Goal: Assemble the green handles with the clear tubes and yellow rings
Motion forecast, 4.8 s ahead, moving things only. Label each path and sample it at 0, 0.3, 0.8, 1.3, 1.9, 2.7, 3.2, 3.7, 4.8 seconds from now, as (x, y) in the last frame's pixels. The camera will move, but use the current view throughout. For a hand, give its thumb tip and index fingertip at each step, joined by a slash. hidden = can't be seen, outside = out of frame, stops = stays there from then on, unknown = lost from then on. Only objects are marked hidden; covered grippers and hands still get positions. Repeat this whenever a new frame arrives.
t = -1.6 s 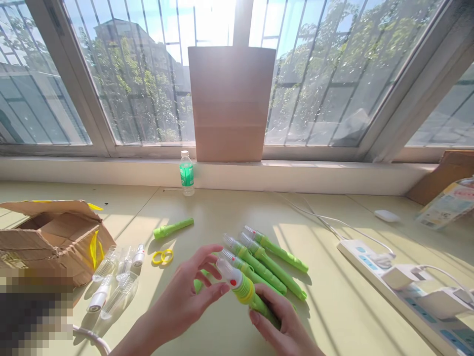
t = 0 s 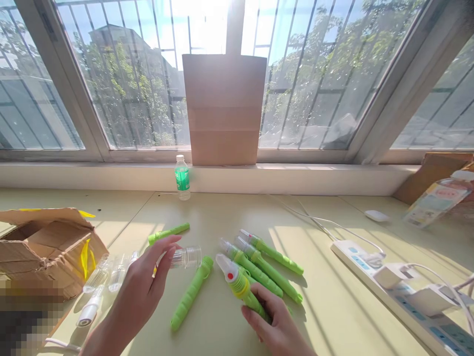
green handle with white tip and yellow ring: (250, 299) (251, 310) (250, 302) (250, 306) (248, 300) (247, 301) (248, 304) (246, 314) (241, 336)
clear plastic tube: (184, 258) (218, 283) (211, 282) (209, 275) (210, 276) (210, 281) (211, 294) (207, 300) (215, 299)
left hand: (171, 253)/(178, 242) (224, 269)/(227, 264) (221, 271)/(220, 259) (219, 269)/(216, 256) (210, 258)/(212, 258) (214, 263)/(212, 262) (215, 255)/(212, 277) (212, 262)/(209, 280) (221, 268)/(217, 283)
right hand: (243, 309)/(243, 311) (243, 319)/(243, 302) (247, 309)/(241, 293) (244, 316)/(243, 298) (248, 309)/(243, 296) (249, 313)/(240, 294) (253, 311)/(237, 294) unknown

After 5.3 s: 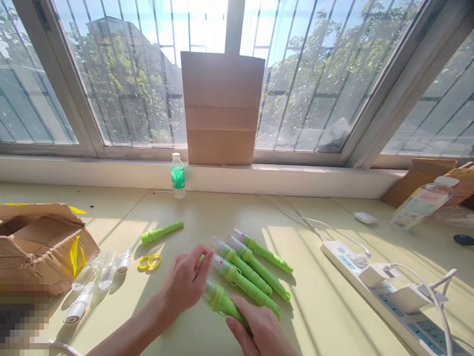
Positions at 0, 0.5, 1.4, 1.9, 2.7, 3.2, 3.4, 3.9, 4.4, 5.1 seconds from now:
green handle with white tip and yellow ring: (233, 311) (233, 300) (264, 303) stops
green handle: (176, 302) (180, 294) (214, 283) (231, 319) (226, 306) (225, 305) (225, 305) (227, 298) (229, 298) (231, 300)
yellow ring: (154, 261) (154, 261) (154, 261) (154, 261) (194, 260) (199, 276) (199, 278) (202, 277) (206, 275) (210, 272)
left hand: (210, 254)/(207, 271) (200, 255)/(196, 257) (224, 290)/(207, 240) (196, 316)/(207, 280) (190, 264)/(195, 257) (204, 269)/(206, 271) (204, 271)/(207, 277) (213, 291)/(205, 281) (213, 290)/(203, 282) (213, 281)/(203, 282)
right hand: (231, 317)/(226, 316) (236, 305)/(236, 298) unknown

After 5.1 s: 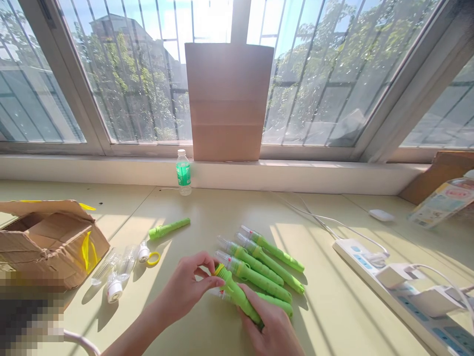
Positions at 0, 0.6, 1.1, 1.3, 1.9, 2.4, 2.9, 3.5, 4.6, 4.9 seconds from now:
left hand: (222, 279)/(212, 280) (226, 283)/(214, 277) (229, 280)/(215, 272) (229, 281)/(214, 274) (230, 280)/(213, 274) (230, 279)/(212, 274) (230, 280)/(216, 276) (230, 286)/(217, 276) (224, 282)/(220, 278) (229, 285)/(221, 281)
right hand: (243, 315)/(229, 287) (238, 308)/(229, 307) (240, 304)/(230, 299) (239, 305)/(230, 305) (241, 303)/(234, 305) (241, 304)/(233, 301) (240, 305)/(236, 288) (241, 303)/(239, 289) (246, 294)/(239, 310) (244, 295)/(240, 307)

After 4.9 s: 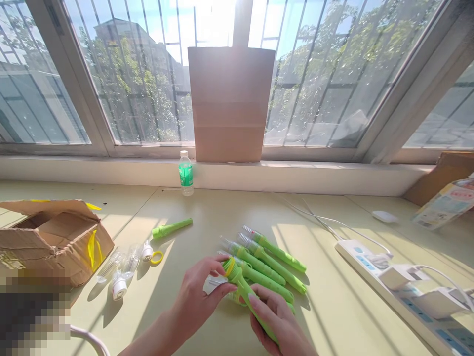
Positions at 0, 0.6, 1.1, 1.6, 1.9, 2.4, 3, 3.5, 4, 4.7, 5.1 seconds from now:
yellow ring: (230, 267) (232, 271) (232, 275) (234, 275) (233, 276) (234, 275) (236, 275) (237, 277) (240, 277) (243, 284) (240, 283)
left hand: (231, 284)/(223, 279) (237, 294)/(224, 283) (239, 300)/(226, 286) (232, 290)/(227, 287) (233, 290)/(225, 287) (232, 291)/(226, 287) (229, 287)/(228, 288) (231, 289)/(228, 287) (233, 293)/(231, 288) (229, 291)/(232, 294) (231, 292)/(231, 293)
right hand: (246, 294)/(243, 306) (243, 297)/(244, 304) (248, 296)/(243, 320) (248, 298)/(242, 309) (241, 303)/(243, 302) (245, 295)/(244, 317) (245, 299)/(240, 302) (244, 299)/(244, 302) (244, 300)/(243, 302) (238, 311)/(254, 311) (243, 303)/(245, 301)

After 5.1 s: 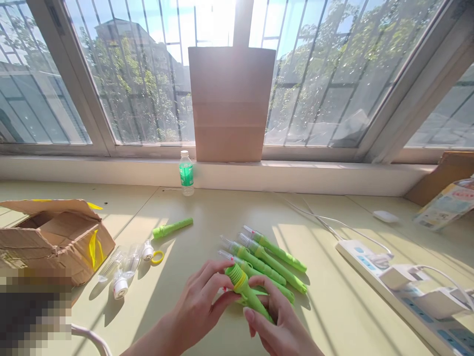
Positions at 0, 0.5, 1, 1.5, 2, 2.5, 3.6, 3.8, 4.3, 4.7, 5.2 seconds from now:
green handle: (252, 299) (253, 302) (254, 304) (251, 302) (250, 303) (249, 304) (250, 307) (251, 306) (250, 307) (248, 304) (253, 309)
yellow ring: (241, 282) (240, 279) (239, 281) (238, 280) (236, 281) (235, 283) (239, 290) (241, 289) (239, 289) (237, 289) (234, 295)
white insert with red button: (147, 251) (147, 251) (147, 251) (147, 251) (153, 242) (158, 233) (222, 264) (227, 267) (224, 267) (220, 270) (215, 284)
clear plastic tube: (134, 259) (134, 259) (134, 259) (134, 259) (134, 259) (134, 259) (134, 259) (134, 259) (146, 261) (179, 249) (214, 282)
left hand: (232, 291)/(231, 292) (232, 291)/(231, 290) (228, 290)/(231, 291) (207, 258)/(206, 260) (164, 245)/(161, 236) (146, 247)/(154, 235) (228, 277)/(225, 250) (215, 265)/(215, 241) (143, 257)/(149, 242) (169, 246)/(179, 240) (220, 258)/(223, 262)
right hand: (243, 302)/(246, 300) (249, 294)/(245, 308) (254, 287)/(248, 314) (243, 297)/(247, 305) (244, 297)/(242, 303) (242, 300)/(245, 306) (248, 300)/(243, 316) (251, 300)/(244, 316) (251, 302)/(240, 311) (246, 301)/(243, 315) (246, 314)/(244, 302)

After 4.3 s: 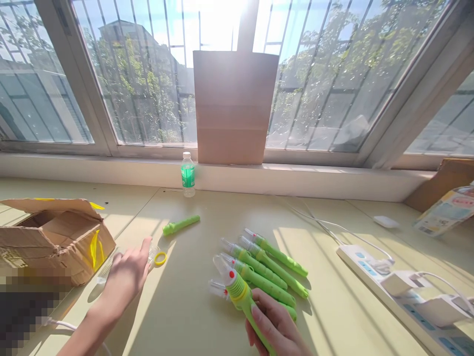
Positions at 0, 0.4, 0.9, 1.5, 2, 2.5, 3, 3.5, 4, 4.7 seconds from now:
green handle: (251, 311) (250, 308) (254, 314) (254, 299) (255, 299) (246, 324) (249, 316) (249, 304) (243, 308) (242, 323)
yellow ring: (240, 293) (238, 293) (235, 299) (235, 288) (238, 287) (232, 309) (231, 304) (232, 300) (225, 303) (226, 309)
white insert with red button: (226, 270) (223, 273) (216, 288) (217, 274) (220, 274) (215, 294) hidden hidden hidden hidden
clear plastic tube: (147, 263) (182, 252) (218, 285) (214, 273) (218, 272) (216, 292) (222, 296) (221, 296) (214, 301) hidden
left hand: (144, 259)/(149, 243) (171, 249)/(180, 242) (222, 261)/(225, 265) (221, 269)/(211, 238) (220, 270)/(212, 238) (223, 264)/(218, 274) (221, 272)/(212, 288) (225, 263)/(218, 281) (226, 268)/(217, 292) (223, 285)/(218, 294)
right hand: (253, 306)/(241, 315) (248, 305)/(244, 320) (247, 319)/(245, 306) (251, 304)/(244, 290) (253, 303)/(246, 286) (248, 324)/(238, 316) (248, 325)/(240, 309) (251, 310)/(242, 296) (249, 316)/(237, 298) (236, 329)/(228, 309)

